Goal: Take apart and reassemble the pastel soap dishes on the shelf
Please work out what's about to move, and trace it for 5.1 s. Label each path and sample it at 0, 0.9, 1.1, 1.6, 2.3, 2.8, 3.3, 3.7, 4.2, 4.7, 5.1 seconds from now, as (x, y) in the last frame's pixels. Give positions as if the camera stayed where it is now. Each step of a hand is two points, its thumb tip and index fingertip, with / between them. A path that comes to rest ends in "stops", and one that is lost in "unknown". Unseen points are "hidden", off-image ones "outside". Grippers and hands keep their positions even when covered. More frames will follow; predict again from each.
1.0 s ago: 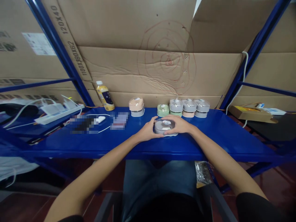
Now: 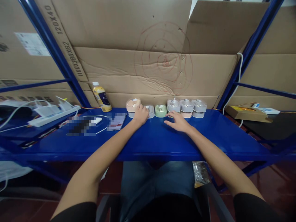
peach soap dish body: (133, 105) (148, 107) (152, 108) (162, 130) (160, 126) (161, 127) (160, 128) (159, 128) (160, 129) (151, 110) (161, 104)
clear soap dish lid: (133, 102) (148, 104) (152, 104) (162, 126) (178, 110) (176, 108) (160, 124) (160, 125) (161, 126) (151, 107) (161, 101)
right hand: (164, 122)/(164, 118) (165, 122)/(165, 119) (166, 118)/(166, 111) (162, 137)/(158, 120) (173, 114)/(174, 107) (174, 112)/(174, 107) (161, 134)/(158, 117) (160, 136)/(156, 119) (163, 136)/(159, 117) (180, 104)/(177, 103) (180, 104)/(178, 105)

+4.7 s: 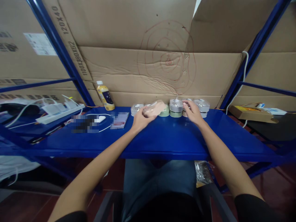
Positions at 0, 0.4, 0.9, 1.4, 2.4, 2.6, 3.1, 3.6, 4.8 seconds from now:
peach soap dish body: (154, 109) (163, 103) stops
gray soap dish body: (136, 110) (136, 110) (135, 110) (136, 115) (164, 128) (163, 122) (165, 127) (163, 126) (147, 100)
clear soap dish lid: (154, 106) (163, 100) stops
clear soap dish lid: (136, 107) (136, 107) (135, 107) (136, 112) (179, 110) (179, 109) (179, 110) (164, 122) (147, 98)
left hand: (156, 116)/(149, 107) (167, 107)/(159, 101) (153, 107)/(146, 98) (144, 125)/(139, 116) (161, 134)/(164, 127) (160, 127)/(161, 124) (162, 132)/(163, 124) (163, 135)/(160, 115) (150, 105)/(137, 98)
right hand: (183, 103)/(180, 102) (183, 103)/(180, 104) (182, 104)/(180, 107) (177, 108)/(177, 112) (175, 117)/(176, 108) (176, 114)/(179, 106) (175, 114)/(177, 107) (164, 134)/(162, 117) (201, 97)/(197, 100)

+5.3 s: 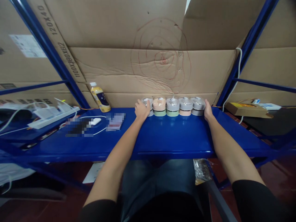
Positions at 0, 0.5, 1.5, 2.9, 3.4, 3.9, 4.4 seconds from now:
gray soap dish body: (150, 113) (140, 114) (131, 114) stops
peach soap dish body: (159, 104) (151, 105) (145, 104) stops
gray soap dish body: (148, 104) (139, 105) (132, 105) stops
green soap dish: (160, 113) (152, 113) (144, 114) stops
gray soap dish body: (173, 104) (164, 105) (158, 104) stops
green soap dish: (173, 113) (164, 114) (158, 114) stops
gray soap dish body: (186, 104) (177, 105) (171, 104) stops
peach soap dish body: (185, 113) (177, 113) (169, 113) stops
gray soap dish body: (192, 103) (190, 104) (181, 96) (153, 111) (163, 124) (163, 125) (162, 126)
gray soap dish body: hidden (189, 113) (183, 109) stops
clear soap dish lid: (159, 101) (151, 102) hidden hidden hidden hidden hidden
clear soap dish lid: (148, 101) (139, 102) hidden hidden hidden hidden hidden
clear soap dish lid: hidden (190, 101) (182, 93) (181, 114) (174, 110) (162, 121) (161, 123)
left hand: (148, 101)/(139, 100) (135, 102)/(133, 102) (152, 112)/(150, 106) (151, 114)/(152, 116) (165, 130)/(164, 123) (164, 135)/(159, 111) (162, 137)/(159, 109)

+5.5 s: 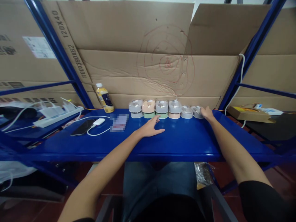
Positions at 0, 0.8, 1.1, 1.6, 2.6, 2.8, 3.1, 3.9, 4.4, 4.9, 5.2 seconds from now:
gray soap dish body: (174, 107) (174, 107) (174, 107) (174, 107) (174, 107) (174, 107) (174, 107) (174, 106) (178, 106) (167, 129) (165, 128)
gray soap dish body: (186, 112) (190, 123) (170, 131) (165, 118) (168, 131) (172, 130) (191, 130) (188, 120) (186, 114) stops
clear soap dish lid: (186, 109) (189, 120) (169, 122) (183, 112) (167, 127) (172, 127) (192, 126) hidden hidden (187, 110) (187, 110)
cream soap dish base: hidden hidden hidden (166, 131) (172, 137) (178, 138) hidden hidden hidden hidden hidden
clear soap dish lid: hidden hidden hidden hidden hidden hidden hidden (174, 103) (178, 103) (167, 126) (165, 123)
left hand: (165, 130)/(161, 116) (166, 132)/(163, 117) (165, 140)/(166, 115) (160, 121)/(161, 122) (166, 139)/(166, 115) (166, 136)/(164, 116) (164, 129)/(162, 117) (163, 129)/(162, 119) (163, 126)/(160, 115) (164, 138)/(166, 119) (166, 136)/(165, 116)
right hand: (201, 107)/(204, 107) (183, 123)/(190, 116) (170, 130)/(168, 116) (180, 117)/(182, 108) (169, 138)/(160, 121) (172, 136)/(168, 120) (195, 143)/(190, 124) (172, 112)/(179, 102) (179, 109)/(182, 102) (175, 139)/(167, 119) (166, 134)/(162, 117)

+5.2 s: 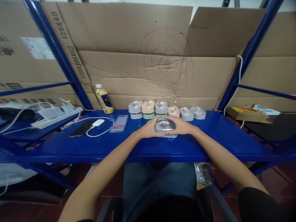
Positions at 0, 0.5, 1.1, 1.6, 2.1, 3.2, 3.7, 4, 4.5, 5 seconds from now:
gray soap dish body: (161, 107) (161, 107) (161, 107) (161, 107) (161, 107) (162, 108) (165, 133) (165, 128) (165, 128) (157, 114)
gray soap dish body: (165, 129) (164, 120) (167, 127) (165, 129) (189, 111) (200, 107) stops
clear soap dish lid: (165, 124) (183, 111) (181, 113) (165, 126) (190, 108) (199, 104) hidden hidden hidden hidden
clear soap dish lid: hidden hidden hidden hidden hidden (162, 105) (165, 130) (165, 125) (184, 110) (185, 109)
left hand: (165, 137)/(165, 117) (160, 122)/(161, 121) (165, 133)/(165, 124) (166, 136)/(163, 116) (164, 131)/(161, 117) (160, 124)/(158, 115) (161, 140)/(165, 121) (165, 137)/(163, 120) (164, 134)/(165, 128) (154, 118)/(154, 118)
right hand: (166, 134)/(162, 118) (181, 112)/(179, 109) (176, 117)/(176, 111) (165, 135)/(162, 120) (187, 117)/(190, 104) (164, 115)/(162, 104) (178, 140)/(168, 131) (166, 139)/(164, 119) (183, 110)/(180, 108) (185, 108)/(180, 109)

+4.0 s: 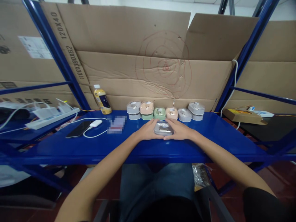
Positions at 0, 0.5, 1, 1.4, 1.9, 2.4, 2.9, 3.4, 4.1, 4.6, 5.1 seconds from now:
gray soap dish body: (163, 129) (163, 129) (155, 115) (165, 129) (163, 130) (163, 130) (184, 108) stops
peach soap dish body: (172, 113) (172, 113) (172, 113) (172, 113) (172, 113) (172, 113) (172, 113) (170, 114) (165, 132) (162, 125) (163, 130)
clear soap dish lid: (163, 126) (182, 111) (183, 111) (175, 118) (163, 126) (163, 127) (184, 105) stops
clear soap dish lid: hidden hidden hidden hidden (172, 111) (172, 111) (172, 111) (171, 111) (163, 124) (176, 114) (176, 113)
left hand: (164, 139)/(161, 121) (163, 135)/(164, 129) (153, 119)/(152, 119) (164, 135)/(162, 120) (163, 138)/(160, 116) (162, 138)/(162, 121) (159, 126)/(156, 116) (159, 127)/(156, 118) (160, 137)/(159, 115) (160, 129)/(161, 127) (159, 136)/(162, 126)
right hand: (164, 140)/(162, 121) (181, 112)/(179, 109) (183, 109)/(178, 110) (170, 126)/(169, 113) (163, 136)/(162, 121) (166, 141)/(163, 121) (181, 111)/(188, 104) (168, 120)/(170, 110) (167, 133)/(162, 116) (172, 119)/(173, 109) (172, 119)/(171, 106)

